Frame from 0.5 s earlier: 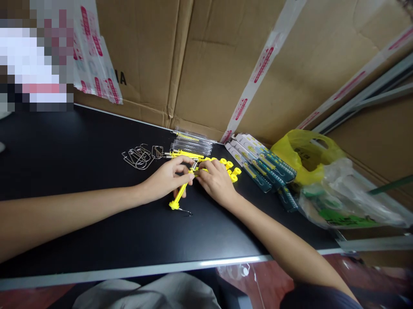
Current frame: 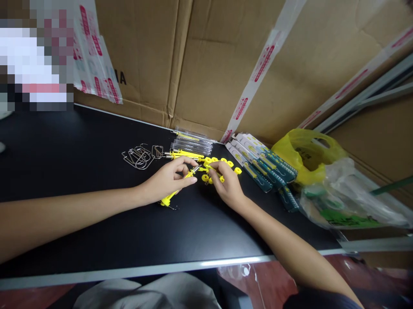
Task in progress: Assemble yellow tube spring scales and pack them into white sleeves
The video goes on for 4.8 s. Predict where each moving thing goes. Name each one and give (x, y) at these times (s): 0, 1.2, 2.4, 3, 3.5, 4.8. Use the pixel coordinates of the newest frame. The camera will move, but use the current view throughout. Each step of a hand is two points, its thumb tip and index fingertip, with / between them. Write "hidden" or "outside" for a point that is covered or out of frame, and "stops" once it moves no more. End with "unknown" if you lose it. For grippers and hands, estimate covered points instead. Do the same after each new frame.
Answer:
yellow spring plunger with metal hook: (177, 191) (175, 196) (173, 199) (166, 203) (163, 207) (168, 204)
flat yellow adjuster stem: (212, 171) (206, 174) (204, 178) (204, 181) stops
left hand: (196, 179)/(196, 167) (199, 178)/(192, 187) (198, 181)/(186, 187) (196, 181)/(186, 185) (195, 181)/(184, 185) (197, 181)/(188, 195)
right hand: (211, 170)/(208, 171) (208, 174)/(203, 175) (202, 176)/(204, 181) (202, 176)/(205, 182) (201, 177)/(205, 183) (198, 184)/(203, 187)

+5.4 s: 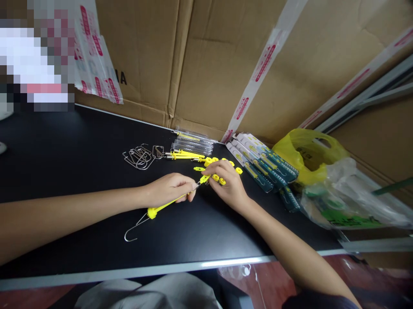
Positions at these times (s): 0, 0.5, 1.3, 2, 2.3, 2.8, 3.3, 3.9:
yellow spring plunger with metal hook: (168, 204) (175, 203) stops
flat yellow adjuster stem: (205, 179) (206, 173) (204, 171) stops
clear plastic scale tube: hidden hidden hidden (189, 146) (188, 146) (240, 146) (235, 148) (232, 149)
left hand: (197, 185)/(188, 202) (199, 184)/(203, 187) stops
right hand: (210, 175)/(203, 177) (219, 167)/(206, 161) (202, 153)/(199, 150) (200, 152)/(196, 150) (201, 149)/(197, 146) (227, 152)/(232, 150) (223, 154)/(229, 152) (220, 158)/(224, 154)

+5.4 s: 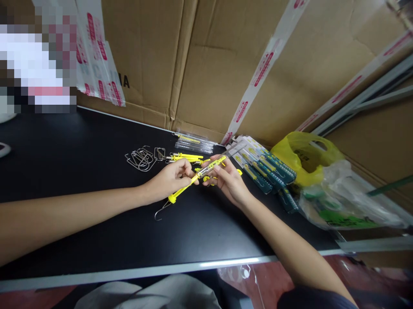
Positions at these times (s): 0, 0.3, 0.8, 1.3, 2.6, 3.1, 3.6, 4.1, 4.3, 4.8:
yellow spring plunger with metal hook: (184, 188) (187, 186) (187, 183) (200, 171) (207, 166) (207, 168) (208, 168) (207, 170) (205, 172) (203, 169)
flat yellow adjuster stem: (217, 162) (219, 161) (221, 158) (236, 149) (241, 145) (240, 146) (240, 147) (238, 149) (233, 149) (241, 156)
clear plastic scale tube: (221, 160) (223, 158) (222, 158) (235, 150) (231, 151) (223, 158) (222, 157) (220, 161) (216, 163) (217, 164)
left hand: (194, 182)/(187, 175) (194, 183)/(189, 175) (195, 179)/(186, 173) (197, 170)/(197, 173) (195, 178)/(191, 177) (196, 179)/(191, 179) (196, 180)/(192, 180) (194, 181)/(190, 182) (195, 184)/(190, 184) (195, 176)/(197, 170)
right hand: (214, 166)/(214, 160) (217, 164)/(215, 158) (214, 166)/(212, 158) (228, 155)/(226, 146) (228, 154)/(225, 150) (215, 163)/(214, 158) (213, 164)/(213, 160) (212, 167)/(211, 163) (212, 168)/(210, 165) (208, 169)/(209, 163)

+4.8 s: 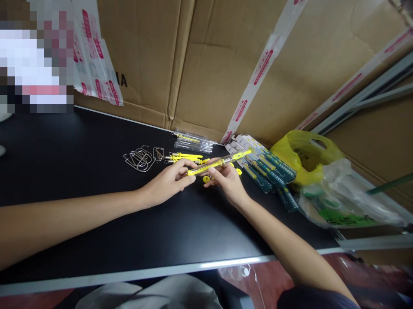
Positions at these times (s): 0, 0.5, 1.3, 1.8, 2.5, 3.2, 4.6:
yellow spring plunger with metal hook: (202, 169) (193, 157) (185, 158) (182, 157) stops
flat yellow adjuster stem: (241, 155) (233, 145) (220, 164) (218, 162) stops
clear plastic scale tube: (216, 164) (208, 153) (198, 159) stops
left hand: (194, 177)/(196, 170) (187, 157)/(187, 165) (176, 147)/(174, 159) (171, 144)/(171, 155) stops
right hand: (208, 169)/(208, 163) (212, 183)/(209, 180) (208, 179)/(211, 180) (222, 170)/(230, 167) (230, 163)/(237, 161) (229, 164)/(236, 162) (222, 165)/(227, 162)

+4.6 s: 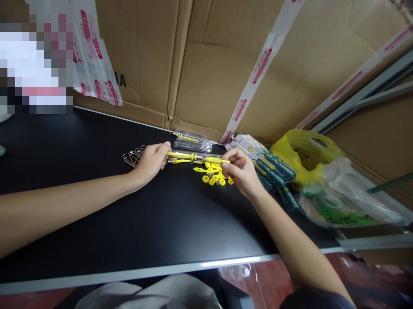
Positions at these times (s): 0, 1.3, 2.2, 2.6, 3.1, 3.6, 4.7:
round yellow end cap: hidden hidden (237, 152) (235, 154) (227, 156) stops
right hand: (221, 164)/(226, 161) (217, 164)/(214, 157) (239, 151)/(241, 152) (238, 153)/(240, 153) (230, 157)/(233, 155) (229, 155)/(231, 156) (229, 157)/(232, 158)

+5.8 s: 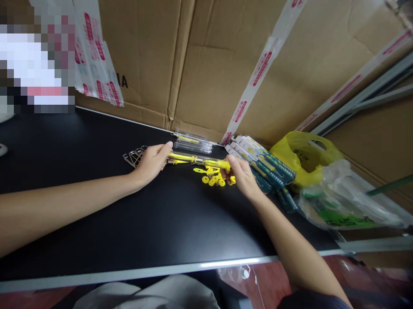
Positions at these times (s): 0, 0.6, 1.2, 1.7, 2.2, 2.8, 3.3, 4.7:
left hand: (172, 143)/(169, 157) (170, 142)/(171, 154) (173, 142)/(171, 156) (172, 143)/(169, 156) (170, 142)/(169, 155) (170, 142)/(169, 155) (171, 142)/(168, 156) (181, 147)/(174, 162)
right hand: (228, 155)/(228, 173) (223, 166)/(229, 159) (229, 155)/(229, 177) (226, 153)/(229, 175) (222, 166)/(231, 161) (222, 168)/(232, 158) (223, 171)/(233, 162) (231, 168)/(232, 164)

